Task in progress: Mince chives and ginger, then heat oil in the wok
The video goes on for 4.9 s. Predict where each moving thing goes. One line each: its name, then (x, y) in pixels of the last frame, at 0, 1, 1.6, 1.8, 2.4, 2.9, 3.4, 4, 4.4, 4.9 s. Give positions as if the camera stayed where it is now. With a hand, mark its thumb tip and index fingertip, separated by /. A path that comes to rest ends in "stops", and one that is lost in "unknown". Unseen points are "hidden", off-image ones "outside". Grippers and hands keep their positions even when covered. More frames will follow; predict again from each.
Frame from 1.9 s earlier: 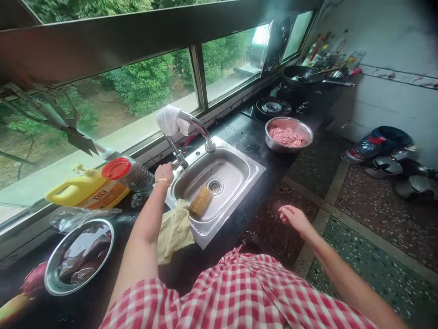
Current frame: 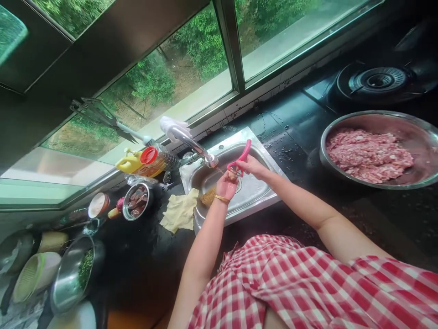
piece of ginger: (233, 175) (226, 181) (227, 180) (226, 179) (228, 179) (227, 177) (226, 175) stops
pink vegetable peeler: (242, 158) (230, 165) (237, 162) (236, 161) (236, 158) (235, 160) (233, 158) (234, 158) (238, 153) (238, 153)
left hand: (230, 172)/(233, 169) (226, 177)/(228, 177) (225, 180)/(228, 179) (224, 179)/(227, 179) (227, 176)/(229, 181) (224, 174)/(228, 175) (226, 174)/(228, 175) (220, 174)/(230, 176) stops
right hand: (235, 162)/(238, 162) (225, 173)/(224, 175) (230, 166)/(229, 166) (230, 166)/(231, 168) (228, 165)/(231, 166) (228, 167)/(229, 169) (226, 166)/(229, 167) (226, 167)/(229, 169) (229, 159)/(231, 161) (229, 160)/(231, 161)

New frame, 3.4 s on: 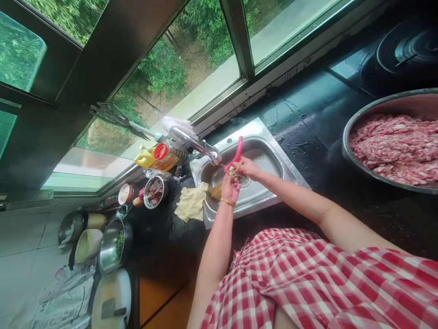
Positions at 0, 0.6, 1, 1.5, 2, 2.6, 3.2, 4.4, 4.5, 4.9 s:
pink vegetable peeler: (237, 155) (238, 155) (243, 150) (242, 150) (247, 149) (239, 145) (241, 146) (233, 151) (234, 150) (236, 149)
left hand: (231, 171)/(233, 171) (225, 171)/(236, 173) (228, 170)/(234, 172) (225, 172)/(233, 172) (227, 172)/(232, 174) (229, 171)/(234, 174) (226, 173)/(229, 176) (222, 167)/(230, 171) stops
right hand: (231, 163)/(234, 164) (232, 164)/(234, 165) (235, 155)/(237, 157) (234, 156)/(237, 157) (236, 153)/(238, 155) (233, 152)/(235, 153) (232, 151)/(234, 153) (228, 160)/(229, 160) (229, 157)/(231, 158) (230, 154)/(232, 156)

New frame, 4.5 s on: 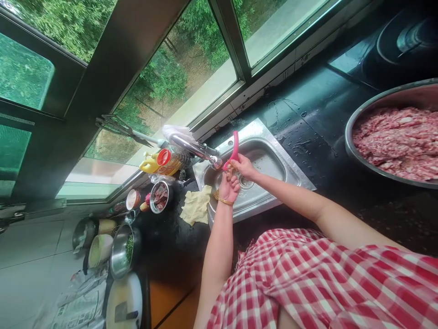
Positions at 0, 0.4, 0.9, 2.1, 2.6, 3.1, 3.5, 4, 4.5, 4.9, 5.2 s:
pink vegetable peeler: (234, 153) (236, 152) (244, 147) (244, 147) (242, 149) (244, 149) (243, 152) (244, 154) (238, 156) (243, 155) (237, 154)
left hand: (225, 171)/(232, 174) (225, 171)/(232, 173) (228, 171)/(234, 172) (239, 174)/(235, 168) (240, 175)/(239, 171) (238, 173)/(237, 171) (237, 175)/(236, 171) (238, 177)/(236, 171) (235, 172)/(237, 173) stops
right hand: (230, 160)/(232, 160) (231, 157)/(232, 158) (236, 152)/(239, 153) (239, 154)/(239, 156) (237, 158)/(238, 157) (236, 158)/(238, 158) (236, 160)/(237, 160) (238, 160)/(239, 161) (234, 164)/(235, 164) (237, 160)/(237, 161) (234, 162)/(235, 161)

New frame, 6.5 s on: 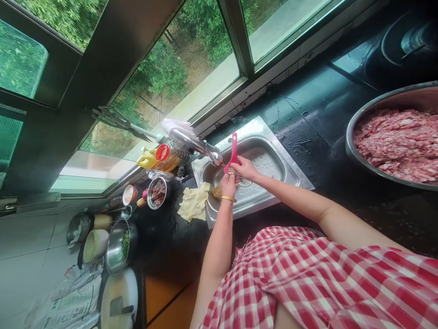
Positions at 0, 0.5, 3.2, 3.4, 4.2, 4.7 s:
pink vegetable peeler: (233, 154) (247, 153) (239, 154) (241, 158) (242, 148) (231, 154)
right hand: (232, 164)/(232, 164) (240, 156)/(241, 156) (233, 162)/(234, 161) (236, 163)/(235, 162) (234, 154)/(236, 156) (231, 165)/(230, 165)

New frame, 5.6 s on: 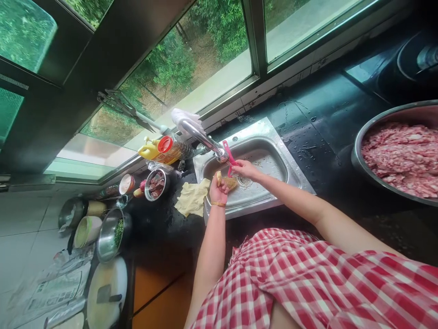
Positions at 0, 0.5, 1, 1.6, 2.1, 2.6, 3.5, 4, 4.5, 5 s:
piece of ginger: (218, 177) (222, 180) (231, 164) (241, 158) (238, 161) (238, 161) (236, 161) (232, 160) (232, 163) (234, 163)
pink vegetable peeler: (230, 158) (241, 151) (245, 126) (245, 126) (245, 126) (245, 126) (245, 126) (245, 126) (248, 126) (249, 138)
left hand: (216, 175)/(219, 173) (219, 178)/(221, 175) (230, 161)/(233, 161) (240, 163)/(240, 164) (237, 165)/(234, 168) (235, 166)/(237, 167) (235, 164)/(237, 160) (231, 161)/(233, 162) (231, 160)/(235, 163) (234, 160)/(238, 161)
right hand: (231, 167)/(231, 168) (245, 158)/(247, 160) (233, 153)/(233, 159) (239, 160)/(241, 158) (236, 162)/(238, 162) (236, 159)/(238, 160) (237, 163)/(235, 159) (236, 163)/(236, 164) (248, 136)/(254, 130) (243, 150)/(243, 149)

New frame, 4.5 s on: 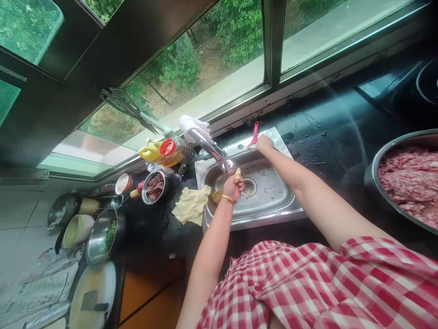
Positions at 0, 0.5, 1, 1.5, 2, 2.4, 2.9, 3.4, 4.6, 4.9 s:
pink vegetable peeler: (255, 135) (258, 150) (256, 163) (251, 168) (249, 161) (249, 159) (248, 160) (248, 157) (249, 159) hidden
left hand: (237, 171)/(240, 174) (239, 170)/(243, 172) (245, 176)/(244, 181) (240, 176)/(238, 183) (240, 176)/(239, 180) (238, 173)/(238, 177) (237, 173)/(236, 181) (238, 173)/(239, 176) (241, 175)/(241, 180) (237, 174)/(237, 177)
right hand: (254, 145)/(260, 139) (250, 161)/(249, 159) (246, 172)/(245, 172) (242, 173)/(239, 172) (241, 170)/(239, 171) (239, 166)/(238, 167) (239, 169)/(237, 168) (238, 167)/(237, 168) (241, 170)/(238, 170) unknown

